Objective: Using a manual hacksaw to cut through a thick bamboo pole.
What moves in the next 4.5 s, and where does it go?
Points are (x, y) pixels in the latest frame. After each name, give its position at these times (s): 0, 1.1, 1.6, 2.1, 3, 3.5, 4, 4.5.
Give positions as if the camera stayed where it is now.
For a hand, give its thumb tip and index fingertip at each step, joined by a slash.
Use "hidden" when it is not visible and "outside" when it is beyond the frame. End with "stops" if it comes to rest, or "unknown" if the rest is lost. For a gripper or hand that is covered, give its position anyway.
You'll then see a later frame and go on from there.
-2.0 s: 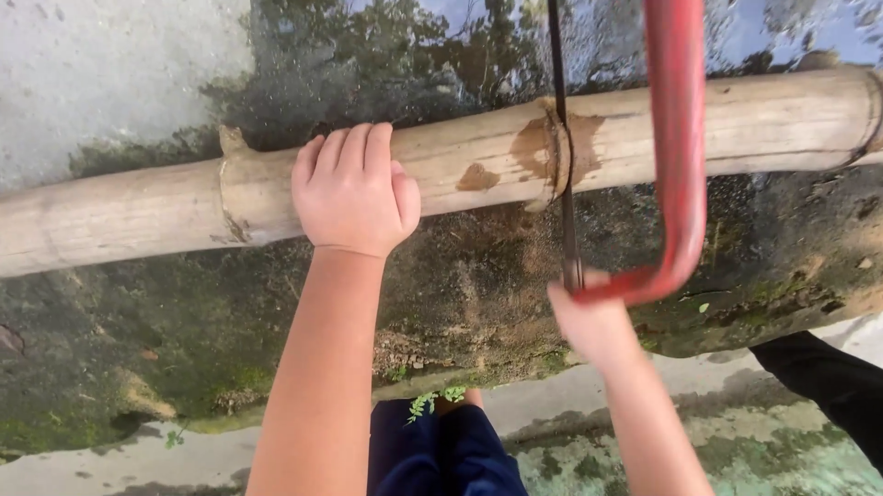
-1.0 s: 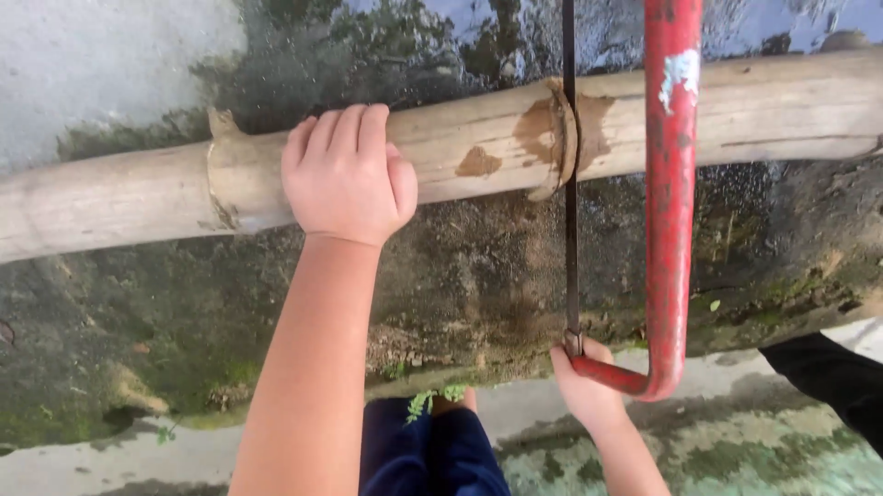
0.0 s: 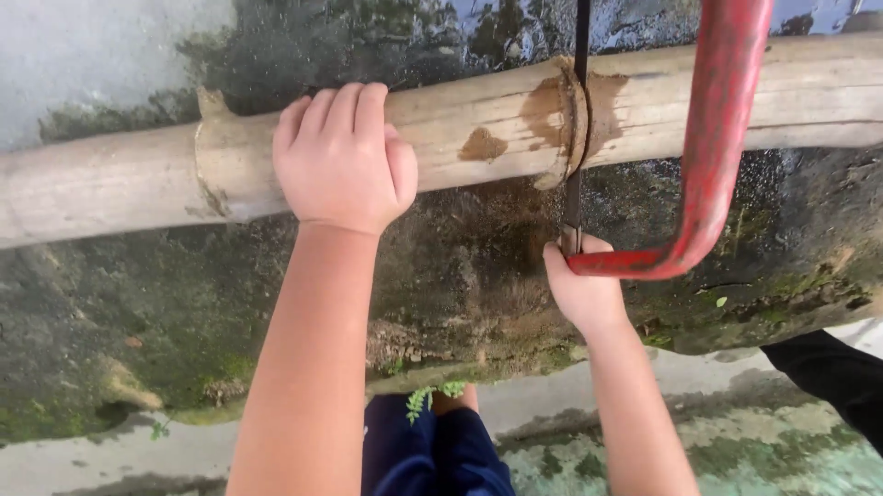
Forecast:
red-framed hacksaw: (720, 96) (553, 126) (602, 173) (708, 122) (687, 166) (682, 178) (646, 144) (687, 58)
right hand: (552, 251)/(555, 278) (559, 316)/(566, 323) (556, 360)/(563, 373) (556, 320)/(565, 343) (561, 344)/(572, 364) (558, 377)/(571, 400) (565, 345)/(565, 349) (572, 289)/(591, 310)

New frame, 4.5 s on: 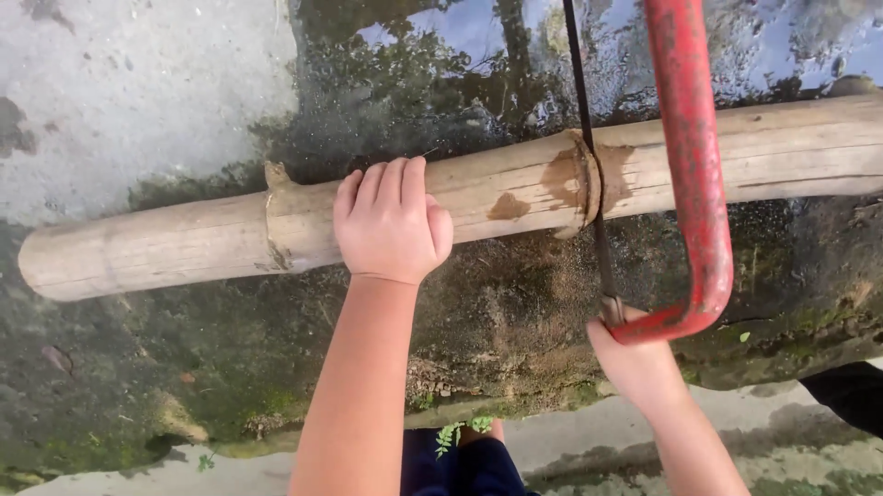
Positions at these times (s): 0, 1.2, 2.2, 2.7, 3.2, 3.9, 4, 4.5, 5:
red-framed hacksaw: (690, 124) (712, 145) (672, 203) (678, 188) (657, 152) (643, 147) (671, 183) (670, 152) (658, 131)
right hand: (597, 333)/(617, 354) (574, 327)/(591, 352) (592, 384)/(607, 404) (592, 360)/(605, 375) (582, 318)/(603, 337) (593, 318)/(600, 338) (598, 355)/(606, 376) (585, 328)/(600, 344) (577, 308)/(583, 330)

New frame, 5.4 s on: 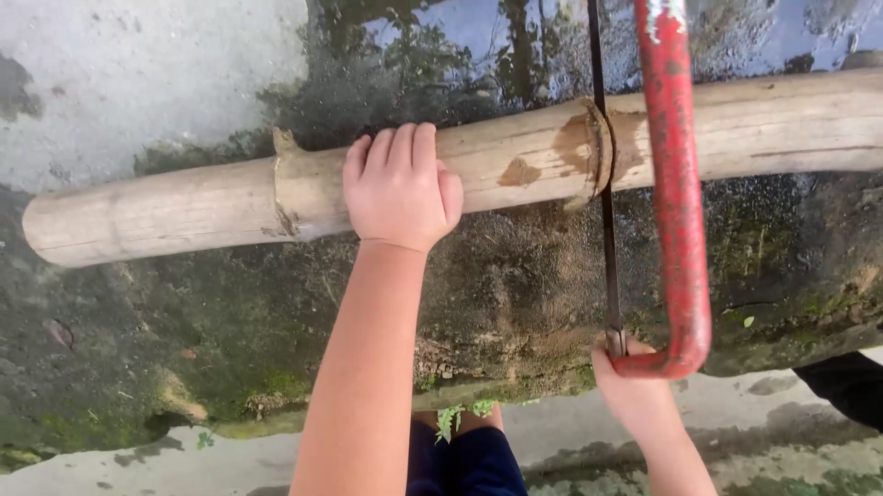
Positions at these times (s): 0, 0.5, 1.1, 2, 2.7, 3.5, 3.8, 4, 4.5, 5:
red-framed hacksaw: (675, 145) (684, 141) (680, 146) (684, 193) (689, 160) (669, 161) (702, 161) (666, 185) (725, 148) (681, 228)
left hand: (433, 164)/(427, 128) (431, 160)/(427, 125) (429, 168)/(428, 138) (427, 171)/(422, 141) (427, 168)/(422, 144) (430, 168)/(427, 139) (434, 163)/(431, 136) (436, 163)/(434, 134) (429, 171)/(427, 144) (428, 158)/(427, 158)
right hand: (595, 346)/(613, 364) (604, 324)/(624, 335) (589, 314)/(604, 331) (589, 380)/(605, 398) (584, 353)/(601, 371) (586, 336)/(596, 355) (590, 305)/(612, 317) (588, 356)/(596, 374) (583, 278)/(603, 293) (588, 357)/(604, 380)

